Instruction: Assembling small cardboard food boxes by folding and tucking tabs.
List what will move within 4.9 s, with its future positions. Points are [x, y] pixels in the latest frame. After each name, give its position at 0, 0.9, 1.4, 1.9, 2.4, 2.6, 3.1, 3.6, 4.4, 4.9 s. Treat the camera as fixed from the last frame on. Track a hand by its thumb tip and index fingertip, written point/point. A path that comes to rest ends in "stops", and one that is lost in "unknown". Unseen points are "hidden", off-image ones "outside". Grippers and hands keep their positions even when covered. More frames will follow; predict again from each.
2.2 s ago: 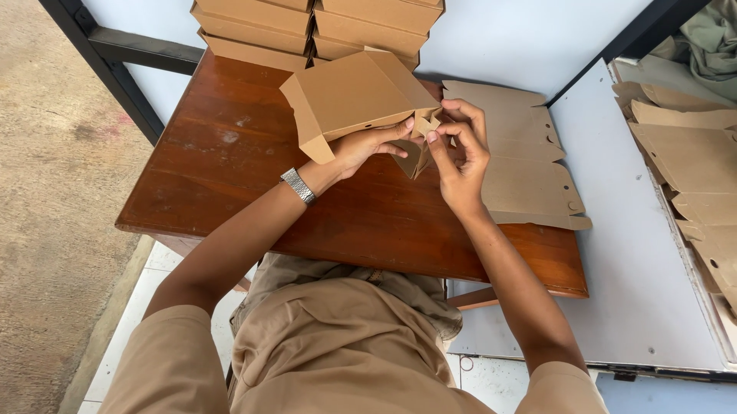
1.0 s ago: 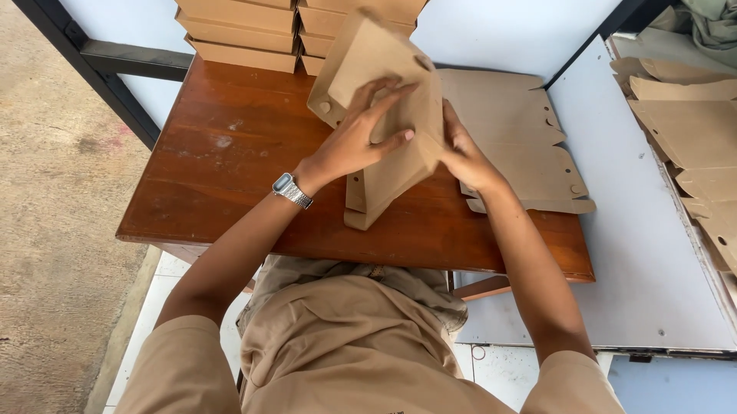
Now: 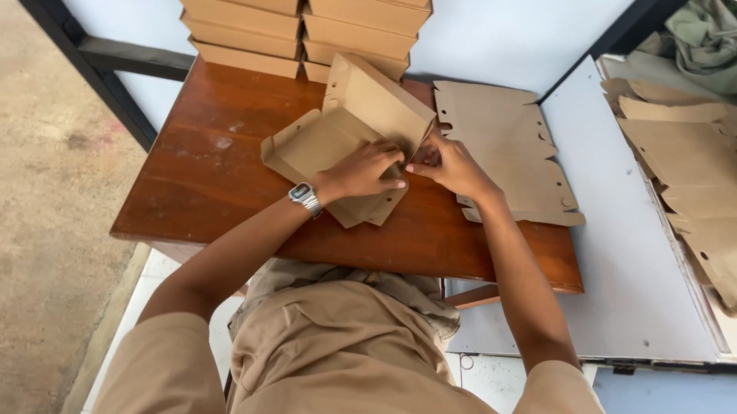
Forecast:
brown cardboard food box: [351, 138] [351, 134] [345, 130] [345, 131] [349, 135] [348, 136] [346, 138] [345, 136] [368, 156] [390, 155]
left hand: [403, 184]/[403, 166] [406, 155]/[397, 149] [405, 148]/[399, 144] [405, 152]/[400, 147] [396, 165]/[401, 150] [397, 163]/[402, 152] [400, 161]/[403, 153] [399, 162]/[399, 141] [372, 220]/[374, 219] [345, 192]/[342, 186]
right hand: [410, 171]/[415, 135] [415, 145]/[421, 149] [415, 140]/[415, 145] [411, 145]/[411, 148] [412, 160]/[407, 158] [412, 161]/[406, 159] [407, 164]/[400, 162] [403, 163]/[399, 160] [478, 123]/[459, 116] [472, 111]/[458, 116]

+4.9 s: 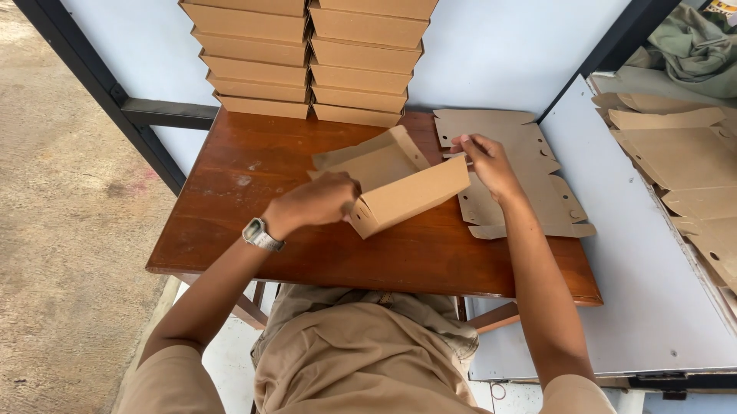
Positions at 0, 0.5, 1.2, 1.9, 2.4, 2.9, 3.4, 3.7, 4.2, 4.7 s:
brown cardboard food box: [391, 182] [397, 174] [400, 162] [405, 173] [407, 179] [377, 150] [354, 146] [353, 146] [349, 146] [349, 150]
left hand: [351, 219]/[348, 213] [352, 172]/[354, 143] [342, 124]/[349, 94] [349, 104]/[360, 98] [363, 118]/[352, 110] [333, 103]/[330, 83] [408, 116]/[407, 117] [408, 133]/[404, 130] [402, 131]/[400, 133] [397, 139]/[392, 134]
right hand: [465, 135]/[452, 141] [429, 160]/[443, 152] [444, 148]/[465, 113] [467, 124]/[466, 113] [465, 126]/[476, 130] [432, 138]/[449, 115] [412, 132]/[416, 128] [410, 134]/[414, 129] [425, 125]/[415, 128] [421, 129]/[413, 134]

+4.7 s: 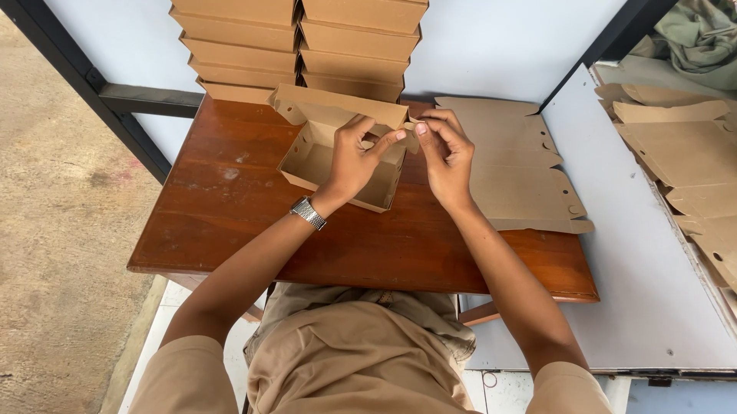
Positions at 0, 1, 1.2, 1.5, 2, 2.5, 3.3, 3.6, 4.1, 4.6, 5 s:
brown cardboard food box: [343, 145] [337, 140] [335, 132] [330, 129] [338, 125] [332, 129] [331, 123] [285, 67] [355, 95] [358, 97] [365, 98]
left hand: [395, 133]/[389, 127] [399, 135]/[396, 127] [388, 121]/[391, 113] [387, 119]/[391, 117] [397, 127]/[397, 115] [394, 129]/[395, 125] [317, 72]/[311, 81] [368, 107]/[361, 112] [408, 142]/[400, 144] [412, 147]/[411, 138] [409, 144]/[405, 142]
right hand: [421, 124]/[412, 128] [410, 127]/[403, 126] [403, 131]/[402, 128] [399, 132]/[400, 131] [401, 129]/[399, 130] [397, 132]/[396, 132] [383, 147]/[392, 120] [392, 144]/[400, 109] [406, 131]/[414, 115] [426, 124]/[417, 128] [430, 120]/[426, 123]

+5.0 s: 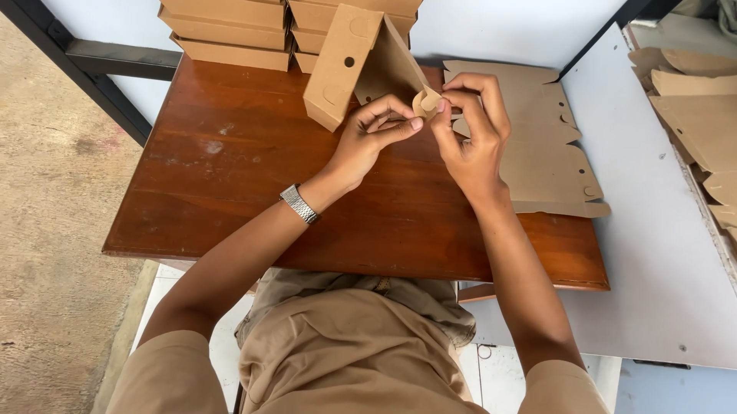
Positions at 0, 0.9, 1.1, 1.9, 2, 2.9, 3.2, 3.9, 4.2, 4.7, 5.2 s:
brown cardboard food box: [368, 69] [356, 74] [357, 74] [331, 87] [342, 82] [401, 99] [401, 107] [393, 111] [389, 112] [385, 109] [394, 110]
left hand: [419, 125]/[414, 122] [420, 119]/[417, 94] [415, 119]/[412, 94] [397, 88]/[389, 93] [391, 60]/[378, 94] [341, 72]/[347, 61] [346, 89]/[344, 71] [351, 93]/[340, 79] [350, 90]/[345, 79] [333, 73]/[332, 104] [349, 71]/[352, 78]
right hand: [445, 98]/[440, 102] [429, 105]/[428, 115] [429, 108]/[426, 118] [392, 132]/[437, 63] [396, 129]/[454, 52] [456, 93]/[470, 76] [461, 90]/[466, 65] [462, 81]/[458, 70] [467, 84]/[452, 85] [450, 93]/[440, 109] [453, 89]/[435, 100]

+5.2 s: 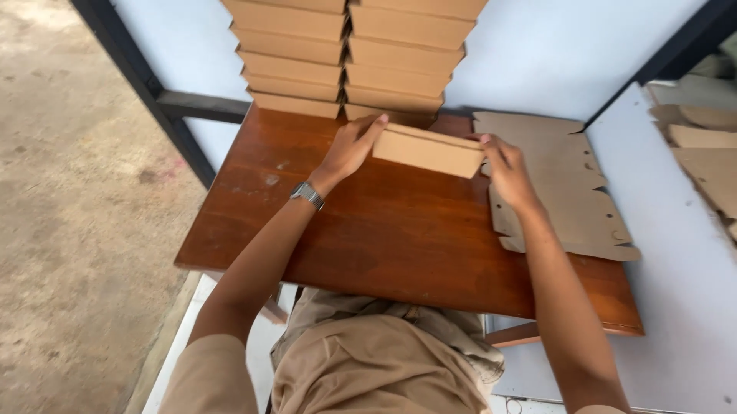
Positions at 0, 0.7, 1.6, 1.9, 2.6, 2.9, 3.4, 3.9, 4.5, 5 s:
brown cardboard food box: [428, 149] [424, 156] [432, 141] [454, 155] [463, 169] [459, 166] [468, 159] [460, 139] [459, 150] [461, 139]
left hand: [390, 115]/[391, 121] [401, 165]/[382, 113] [403, 106]/[400, 99] [431, 141]/[432, 134] [467, 185]/[447, 160] [451, 171]/[438, 155] [468, 184]/[450, 121] [457, 160]/[438, 114] [458, 167]/[445, 129] [455, 159]/[437, 132]
right hand: [484, 132]/[466, 142] [453, 178]/[468, 136] [442, 175]/[462, 137] [473, 172]/[496, 129] [536, 163]/[492, 154] [492, 173]/[482, 157] [508, 145]/[496, 146] [471, 148]/[475, 138] [470, 162]/[473, 159] [514, 140]/[503, 132]

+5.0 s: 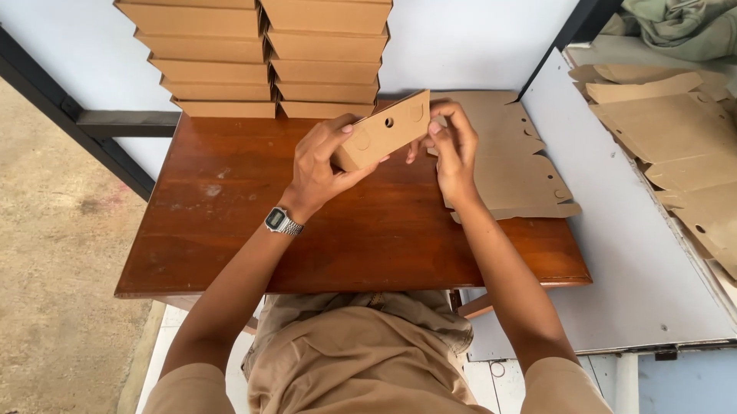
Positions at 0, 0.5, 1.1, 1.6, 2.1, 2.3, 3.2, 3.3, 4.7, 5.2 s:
brown cardboard food box: [383, 131] [365, 120] [385, 162] [383, 173] [376, 170] [369, 174] [349, 144] [344, 140] [370, 151] [386, 159]
left hand: [381, 152]/[353, 129] [356, 127]/[332, 80] [379, 160]/[384, 112] [371, 152]/[392, 127] [368, 137]/[394, 125] [357, 131]/[381, 124] [315, 111]/[331, 95] [314, 114]/[328, 96] [362, 152]/[338, 132] [395, 186]/[366, 141]
right hand: [436, 126]/[426, 118] [411, 133]/[414, 137] [412, 138]/[411, 144] [417, 139]/[415, 151] [416, 129]/[410, 146] [383, 147]/[390, 152] [346, 194]/[351, 160] [363, 188]/[371, 159] [390, 149]/[394, 129] [428, 137]/[411, 132]

